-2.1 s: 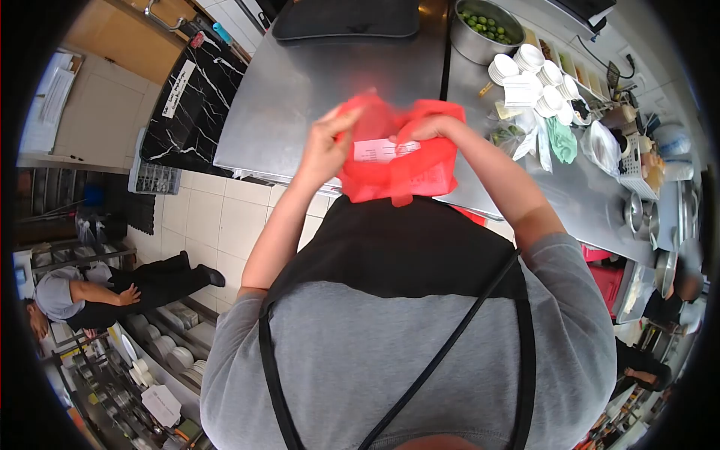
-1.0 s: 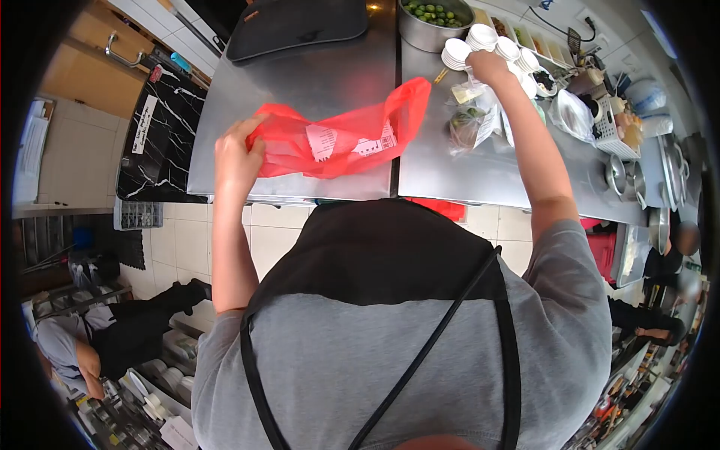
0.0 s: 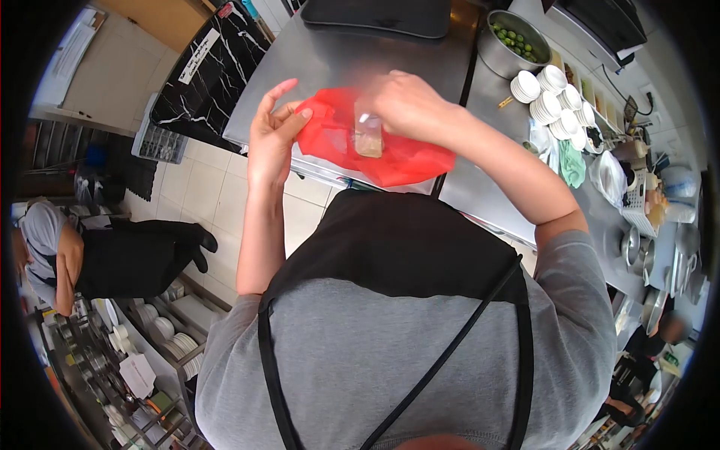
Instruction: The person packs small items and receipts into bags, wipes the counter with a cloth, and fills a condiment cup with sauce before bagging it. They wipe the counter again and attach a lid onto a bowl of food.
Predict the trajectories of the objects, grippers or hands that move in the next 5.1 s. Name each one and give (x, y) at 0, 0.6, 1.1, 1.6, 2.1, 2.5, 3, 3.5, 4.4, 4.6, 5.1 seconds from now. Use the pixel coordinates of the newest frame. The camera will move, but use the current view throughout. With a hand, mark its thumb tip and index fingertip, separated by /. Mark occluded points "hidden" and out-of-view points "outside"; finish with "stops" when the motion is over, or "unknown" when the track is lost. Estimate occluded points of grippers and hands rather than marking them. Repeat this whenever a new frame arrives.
red tote bag: (377, 144) (379, 147) (379, 129) (365, 133) (364, 136) (365, 137) (367, 142) (335, 129) (276, 118) stops
small clear bag of pale condiments with receipt: (368, 133) (363, 138) (355, 133) (332, 126) (335, 136) (334, 126) (319, 150) (288, 115) (224, 124) (224, 124) hidden
left hand: (308, 111)/(299, 85) (310, 115)/(306, 87) (315, 112)/(314, 87) (277, 105)/(275, 87) (286, 136)/(290, 120) (300, 142)/(296, 110) (279, 134)/(288, 118) (240, 100)/(241, 85) (324, 55)/(320, 33) (395, 63)/(398, 47) outside
right hand: (378, 117)/(369, 112) (354, 121)/(342, 126) (347, 129)/(339, 131) (335, 121)/(326, 121) (354, 122)/(355, 118) (364, 115)/(361, 112) (425, 157)/(419, 159) (405, 156)/(407, 140) (422, 179)/(424, 170) (459, 183)/(460, 173) (477, 101)/(504, 92)

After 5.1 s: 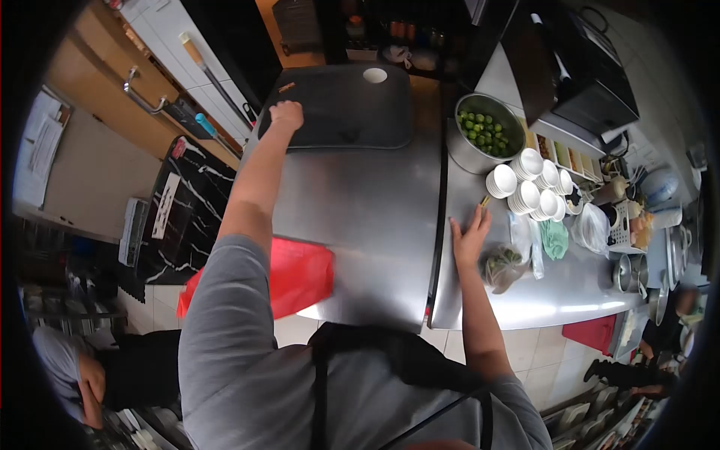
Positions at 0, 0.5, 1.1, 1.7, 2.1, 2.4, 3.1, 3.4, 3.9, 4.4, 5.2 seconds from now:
red tote bag: (290, 277) (290, 277) (290, 277) (290, 277) (290, 277) (290, 277) (290, 277) (290, 277) (290, 277) (290, 277) (251, 309)
small brown sachet: (287, 87) (297, 87) (310, 89) (503, 269) (540, 347) (521, 254) (490, 207) stops
small yellow sachet: (486, 201) (486, 201) (495, 260) (499, 323) (537, 352) (522, 247) (500, 209) stops
plastic-wrapped cutlery and napkin packets: (528, 240) (528, 240) (528, 240) (528, 240) (528, 240) (528, 240) (528, 240) (521, 234) (562, 329) (454, 312) (259, 276)
left hand: (294, 114)/(292, 110) (301, 87)/(294, 72) (315, 89)/(309, 82) (507, 269)/(508, 266) (547, 350)/(549, 348) (535, 245)/(537, 245) (533, 260)/(519, 245) (518, 320)/(509, 311) (569, 331)/(561, 317) (296, 336)/(276, 325) (222, 271)/(216, 262)
right hand: (455, 221)/(482, 206) (459, 203)/(479, 189) (461, 209)/(483, 199) (490, 346)/(505, 330) (538, 385)/(553, 375) (557, 363)/(561, 355) (547, 249)/(551, 240) (526, 249)/(532, 229) (571, 329)/(555, 319) (450, 332)/(446, 311) (271, 276)/(260, 263)

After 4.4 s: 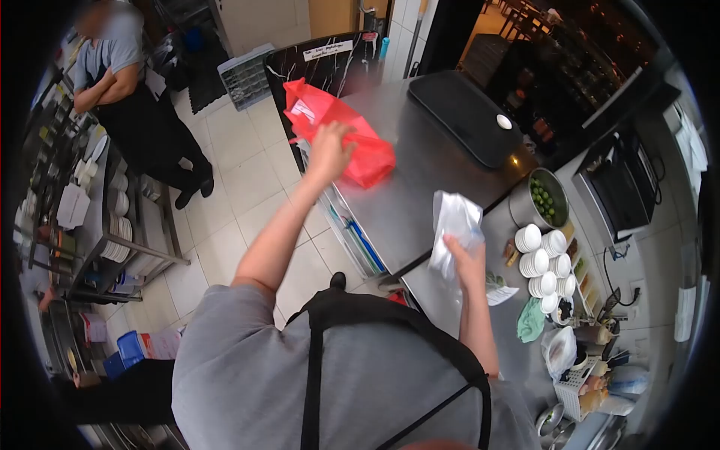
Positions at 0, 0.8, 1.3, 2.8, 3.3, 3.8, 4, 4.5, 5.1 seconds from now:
red tote bag: (343, 135) (343, 122) (354, 133) (344, 137) (357, 148) (345, 134) (345, 136) (346, 149) (343, 147)
small clear bag of pale condiments with receipt: (305, 112) (305, 112) (305, 112) hidden (329, 112) (331, 115) (331, 116) (333, 118) (333, 122)
plastic-wrapped cutlery and napkin packets: (457, 231) (352, 121) (393, 113) (348, 112) (347, 135) (337, 133) (330, 130) (334, 143) (334, 143)
left hand: (353, 148)/(352, 130) (362, 80)/(366, 74) (317, 154)/(328, 139) (362, 156)/(385, 148) (319, 97)/(324, 71) (322, 76)/(329, 68) (320, 84)/(327, 72) (322, 93)/(331, 83) (319, 87)/(327, 80)
right hand: (445, 237)/(451, 227) (360, 128)/(363, 116) (370, 109)/(370, 106) (355, 121)/(359, 103) (363, 142)/(355, 129) (327, 154)/(337, 146) (325, 132)/(340, 125) (344, 120)/(345, 117) (342, 133)/(343, 132)

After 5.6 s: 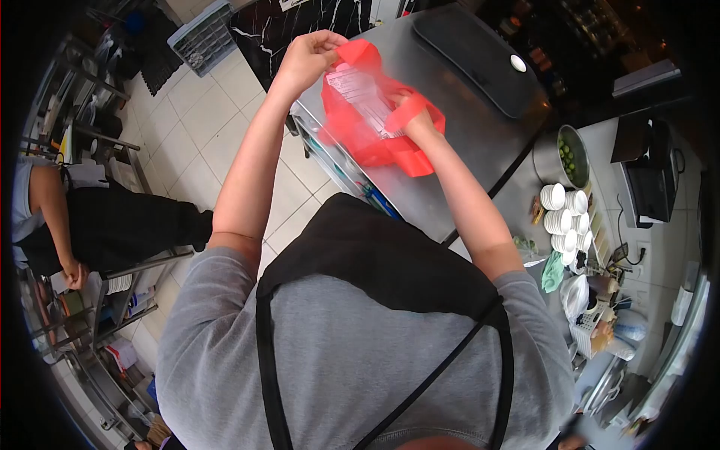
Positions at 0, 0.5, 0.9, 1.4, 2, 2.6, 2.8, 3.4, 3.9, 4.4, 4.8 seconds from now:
red tote bag: (377, 115) (374, 116) (370, 104) (333, 72) (363, 95) (356, 89) stops
small clear bag of pale condiments with receipt: (356, 88) (355, 89) (362, 73) (351, 54) hidden hidden hidden hidden hidden hidden hidden
green cloth: (552, 272) (552, 272) (552, 272) (552, 272) (555, 270) (516, 360) (560, 378) (560, 329) (549, 349) (554, 396) (545, 387)
left hand: (336, 54)/(345, 47) (336, 58)/(347, 49) (331, 28)/(337, 24) (313, 11)/(313, 3) (468, 101)/(463, 91) (580, 320)/(581, 316) (583, 337)/(583, 334) (579, 303)/(577, 300) (578, 338)/(578, 334) (568, 365)/(569, 363) (560, 358)/(560, 352)
right hand: (388, 112)/(383, 99) (390, 122)/(388, 111) (398, 141)/(395, 133) (390, 129)/(390, 120) (562, 279)/(562, 277) (523, 364)/(525, 358) (560, 381)/(561, 377) (554, 322)/(565, 322) (539, 352)/(550, 347) (549, 394)/(551, 397) (537, 379)/(548, 383)

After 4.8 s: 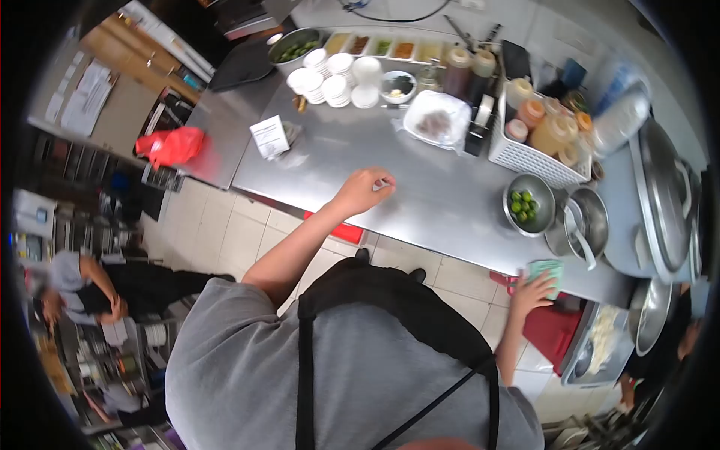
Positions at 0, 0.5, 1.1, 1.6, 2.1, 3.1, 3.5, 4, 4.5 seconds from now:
small clear bag of green citrus with receipt: (272, 137) (272, 137) (227, 157) (208, 182) (236, 143) (262, 123) stops
green cloth: (544, 278) (429, 181) (300, 145) (284, 102) (310, 169) (492, 216) (409, 191) stops
left hand: (392, 189)/(392, 182) (270, 128)/(257, 113) (217, 143)/(216, 142) (195, 171)/(196, 170) (224, 130)/(223, 127) (234, 100)/(233, 96) (281, 104)/(280, 99) (284, 119)/(281, 117) (303, 117)/(300, 117)
right hand: (522, 271)/(550, 269) (402, 196)/(415, 169) (274, 162)/(279, 138) (262, 111)/(267, 95) (291, 185)/(288, 164) (487, 222)/(494, 206) (456, 133)/(456, 128) (556, 56)/(551, 52) (553, 77)/(552, 70)

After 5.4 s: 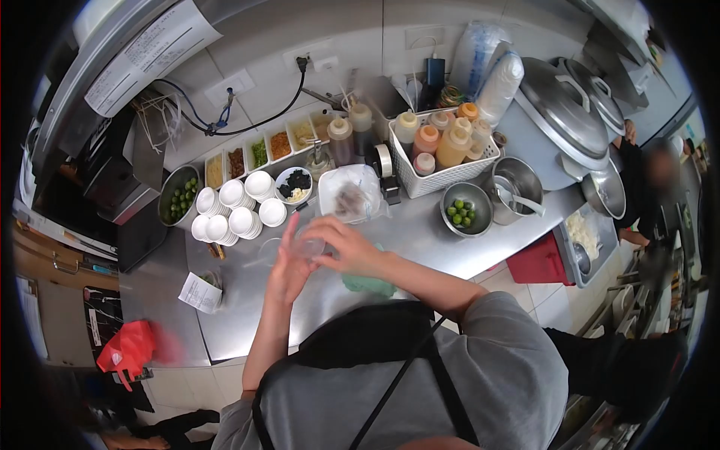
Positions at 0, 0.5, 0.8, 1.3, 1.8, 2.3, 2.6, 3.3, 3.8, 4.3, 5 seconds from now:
clear condiment cup: (308, 245) (257, 298) (245, 302) (251, 277) (265, 280) (270, 280) (265, 285) (278, 285) (287, 285) (290, 279) (299, 273)
clear condiment cup lid: (273, 252) (273, 252) (273, 252) (273, 252) (273, 252) (273, 252) (273, 252) (273, 252) (273, 252) (284, 267) (297, 272)
squeeze bottle of tan sauce: (454, 143) (452, 141) (455, 144) (289, 245) (294, 265) (293, 266) (300, 271) (452, 150) (399, 202) stops
left hand: (286, 246)/(301, 219) (241, 285)/(256, 273) (222, 294)/(240, 278) (225, 272)/(254, 259) (241, 276)/(266, 262) (245, 273)/(271, 262) (238, 279)/(267, 266) unknown
right hand: (318, 259)/(307, 230) (439, 153)/(464, 128) (454, 138)/(481, 113) (326, 247)/(287, 208) (308, 253)/(260, 263) (313, 251)/(267, 261) (342, 258)/(299, 238) (450, 139)/(479, 126) (287, 303)/(278, 261) (294, 293)/(279, 255) (307, 269)/(310, 260)

